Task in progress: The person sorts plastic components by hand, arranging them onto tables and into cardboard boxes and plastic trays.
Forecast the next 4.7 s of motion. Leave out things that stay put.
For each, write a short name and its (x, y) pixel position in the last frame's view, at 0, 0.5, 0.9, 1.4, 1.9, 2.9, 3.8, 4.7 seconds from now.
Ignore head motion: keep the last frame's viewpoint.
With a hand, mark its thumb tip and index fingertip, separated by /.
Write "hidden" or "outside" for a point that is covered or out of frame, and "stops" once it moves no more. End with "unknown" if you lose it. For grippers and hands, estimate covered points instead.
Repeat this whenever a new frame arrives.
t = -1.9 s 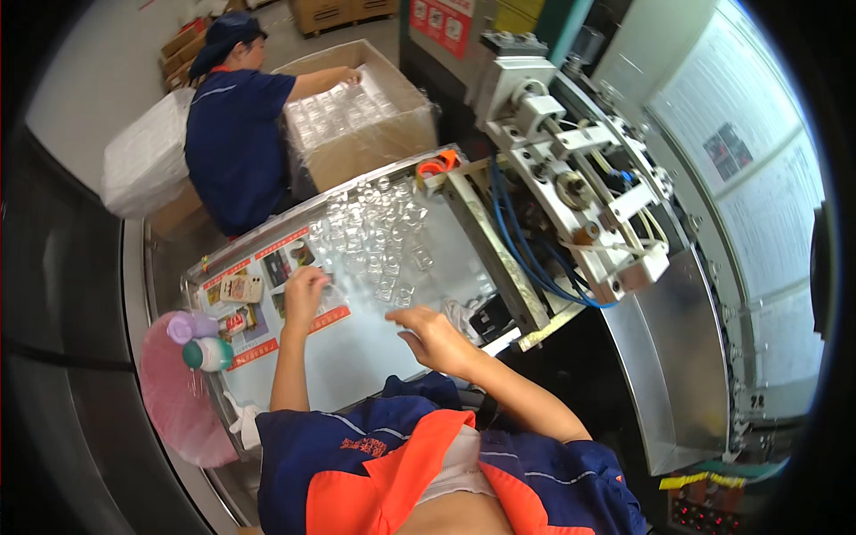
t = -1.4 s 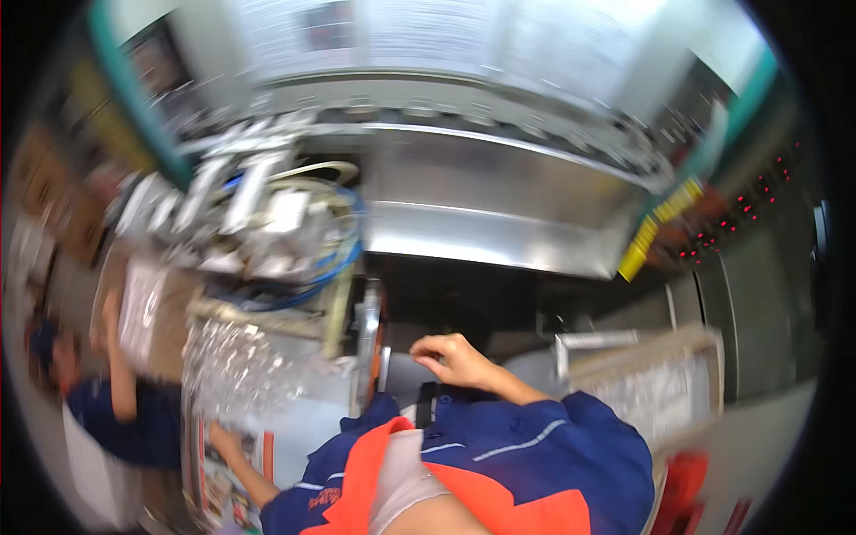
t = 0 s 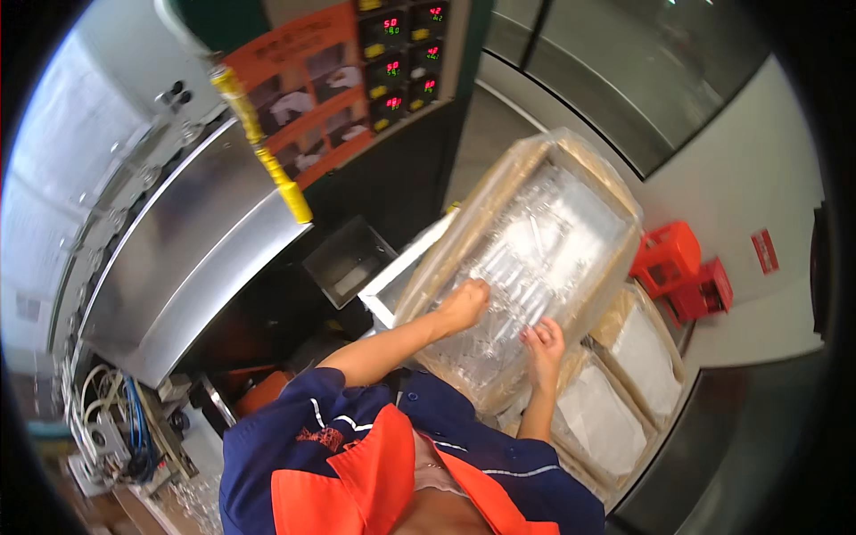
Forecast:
clear plastic preform tube: (484, 272) (335, 230) (248, 323) (66, 296) (66, 273) stops
clear plastic preform tube: (538, 318) (451, 257) (342, 219) (323, 286) (189, 308) (57, 313) stops
left hand: (479, 300)/(482, 294) (326, 240)/(339, 243) (266, 338)/(272, 337) (88, 288)/(72, 305) (90, 272)/(76, 284) (255, 424)/(255, 422) (260, 431)/(261, 432) (251, 436)/(259, 432)
right hand: (531, 333)/(543, 320) (449, 282)/(455, 263) (348, 227)/(346, 222) (324, 304)/(323, 280) (200, 333)/(189, 305) (54, 353)/(51, 347) unknown

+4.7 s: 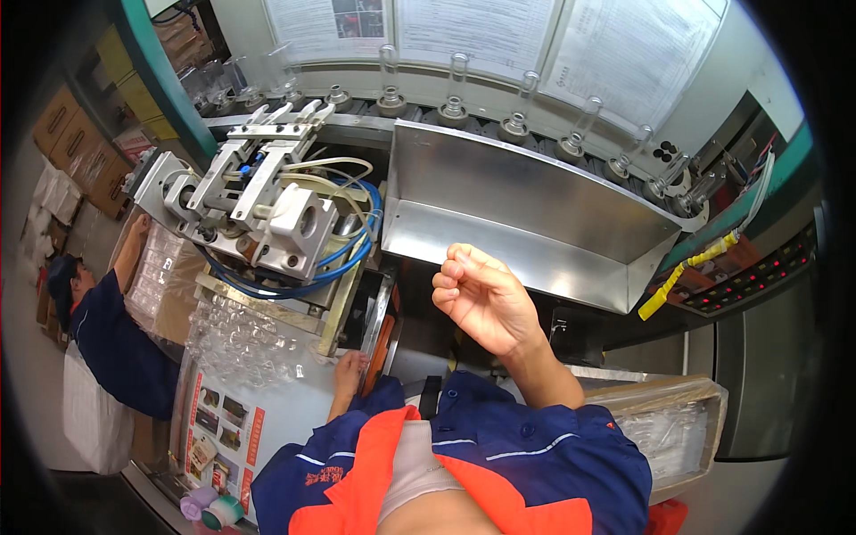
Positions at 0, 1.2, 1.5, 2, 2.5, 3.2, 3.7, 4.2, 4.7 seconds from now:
clear rectangular plastic bottle: (281, 70) (281, 70) (376, 77) (367, 60) (181, 391) (207, 412) (212, 364) hidden hidden
clear rectangular plastic bottle: (242, 76) (242, 76) (242, 76) (242, 76) (331, 79) (282, 100) (223, 383) (223, 378) (175, 369)
left hand: (356, 352)/(365, 356) (423, 222)/(420, 220) (387, 113)/(355, 90) (396, 92)/(353, 80) (216, 380)/(176, 400) (220, 420)/(215, 414) (207, 379)/(208, 371) (241, 383)/(235, 371) (165, 371)/(162, 371)
right hand: (467, 258)/(457, 259) (469, 218)/(470, 222) (467, 244)/(461, 245) (454, 248)/(451, 247) (362, 98)/(370, 70) (331, 129)/(330, 86) (287, 366)/(266, 356) (251, 376)/(225, 358) (171, 469)/(156, 462)

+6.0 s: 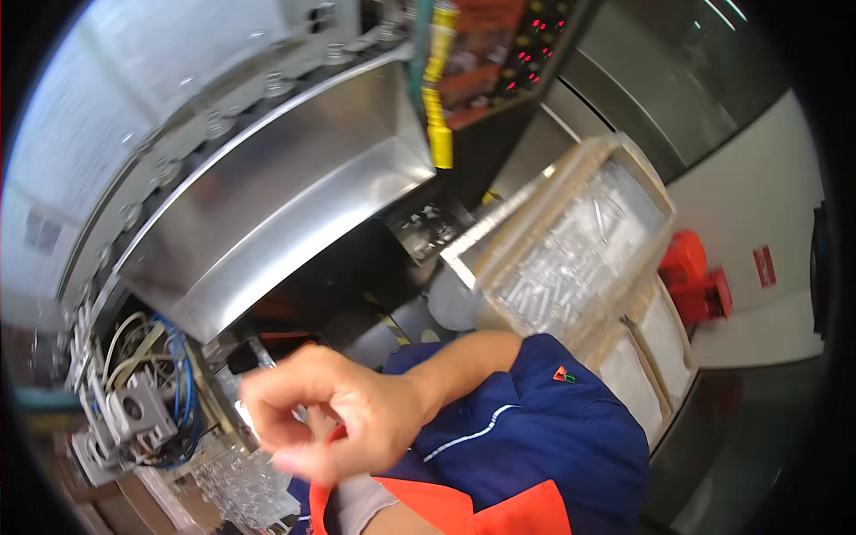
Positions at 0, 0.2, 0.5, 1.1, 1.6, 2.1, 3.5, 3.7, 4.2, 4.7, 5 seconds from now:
clear plastic preform tube: hidden hidden hidden hidden hidden (546, 296) (431, 236) (353, 310) (240, 305) (84, 252) (94, 225)
clear plastic preform tube: hidden hidden hidden hidden hidden (570, 317) (462, 180) (443, 185) (317, 195) (121, 174) (112, 188)
left hand: (300, 404)/(300, 415) (360, 345)/(350, 358) (405, 340)/(393, 345) (476, 322)/(466, 321) (512, 300)/(512, 296) (543, 312)/(543, 310) (412, 251)/(423, 252) (356, 333)/(362, 327) (266, 308)/(240, 314) (102, 246)/(83, 271) (110, 229)/(90, 248)
right hand: (283, 479)/(294, 461) (402, 513)/(394, 476) (718, 403)/(738, 373) (716, 355)/(719, 325) (539, 390)/(537, 389) (559, 333)/(564, 328) (459, 199)/(463, 198) (444, 205)/(442, 201) (308, 218)/(305, 185) (142, 192)/(138, 169) (151, 202)/(147, 185)

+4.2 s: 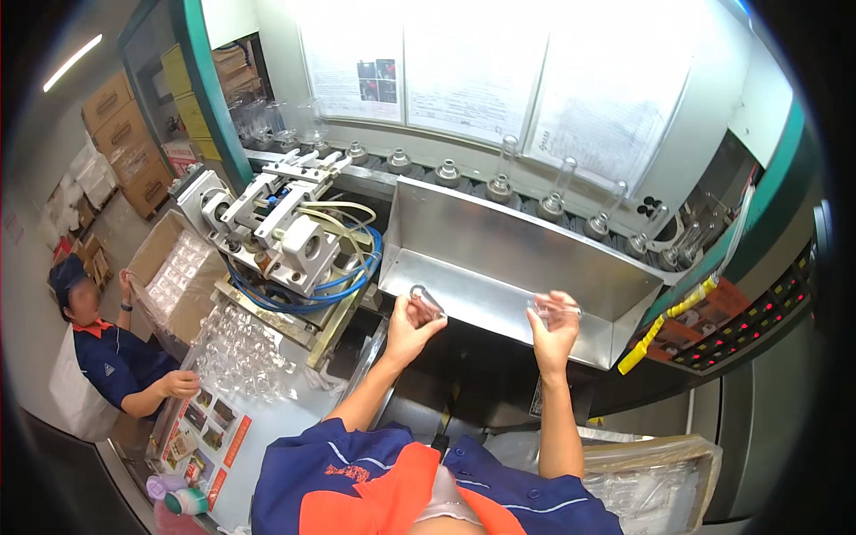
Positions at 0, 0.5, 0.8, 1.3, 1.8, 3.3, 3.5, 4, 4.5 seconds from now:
clear plastic preform tube: (427, 301) (381, 140) (399, 135) (508, 160) (508, 160) (508, 160) (508, 160) (508, 160) hidden
clear plastic preform tube: (556, 308) (460, 143) (451, 143) (451, 143) (451, 143) (451, 143) (451, 143) (451, 143) hidden
clear rectangular plastic bottle: (309, 122) (309, 122) (309, 122) (309, 122) (309, 122) (400, 133) (398, 132) (402, 126) (426, 143)
clear rectangular plastic bottle: (281, 120) (281, 120) (281, 120) (281, 120) (281, 120) (281, 120) (281, 120) (343, 136) (333, 95)
left hand: (440, 323)/(422, 305) (398, 155)/(370, 147) (408, 154)/(386, 143) (442, 264)/(420, 265) (305, 436)/(302, 444) (281, 171)/(271, 160) (326, 150)/(307, 129) (354, 162)/(323, 132) (319, 132)/(287, 115)
right hand: (528, 311)/(548, 292) (453, 168)/(466, 152) (462, 185)/(472, 174) (537, 310)/(541, 313) (542, 311)/(545, 312) (402, 162)/(422, 135) (402, 162)/(421, 135) (401, 150)/(417, 132) (403, 174)/(423, 144)

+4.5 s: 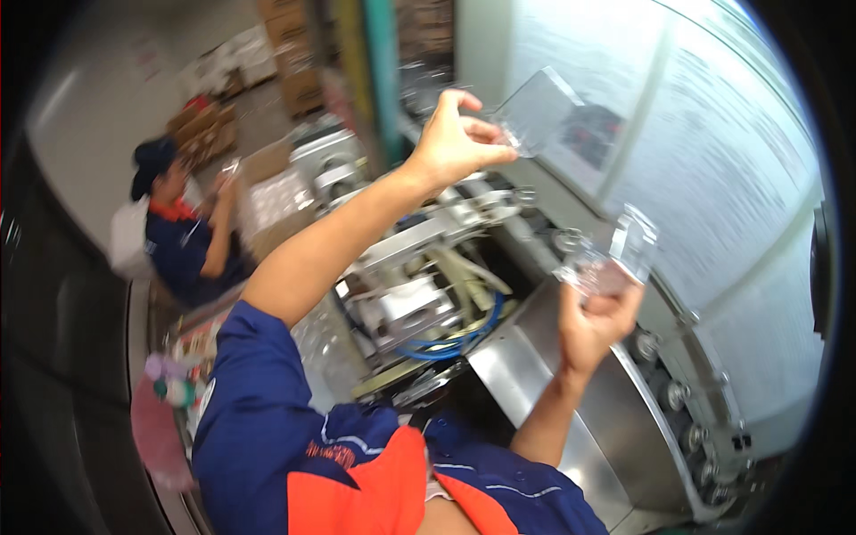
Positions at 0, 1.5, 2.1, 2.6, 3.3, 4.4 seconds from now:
clear rectangular plastic bottle: (618, 254) (295, 363) (265, 313) hidden hidden hidden
clear rectangular plastic bottle: (500, 131) (500, 131) (500, 131) (500, 131) (490, 126) (247, 339)
clear rectangular plastic bottle: (462, 106) (462, 106) (462, 106) (462, 106) (457, 104) (230, 322)
left hand: (503, 158)/(471, 113) (285, 373)/(288, 363) (253, 327)/(255, 315) (267, 304)/(268, 295) (459, 138)/(423, 105) (225, 345)/(216, 334)
right hand: (573, 280)/(614, 258) (298, 369)/(288, 344) (433, 322)/(435, 317) (524, 171)/(546, 156) (494, 161)/(513, 140) (330, 366)/(322, 328)

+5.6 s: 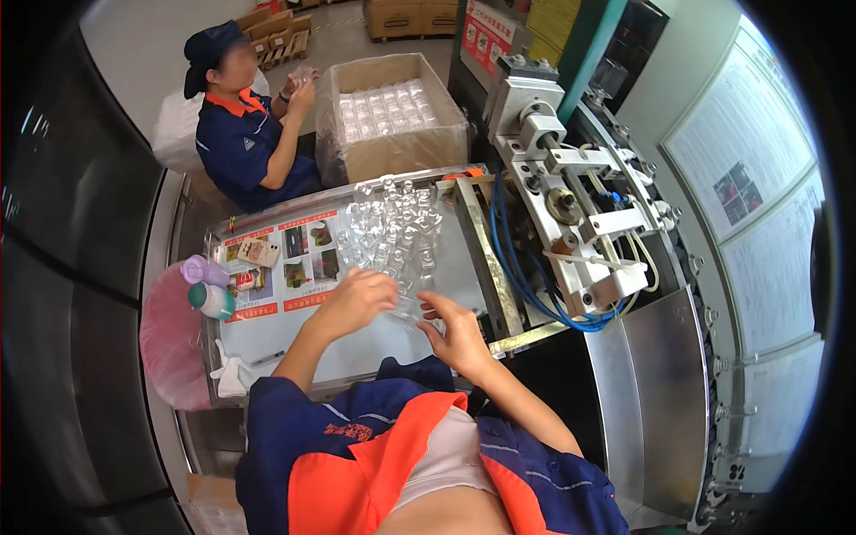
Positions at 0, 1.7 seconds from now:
left hand: (389, 307)/(387, 302) outside
right hand: (426, 323)/(424, 300) outside

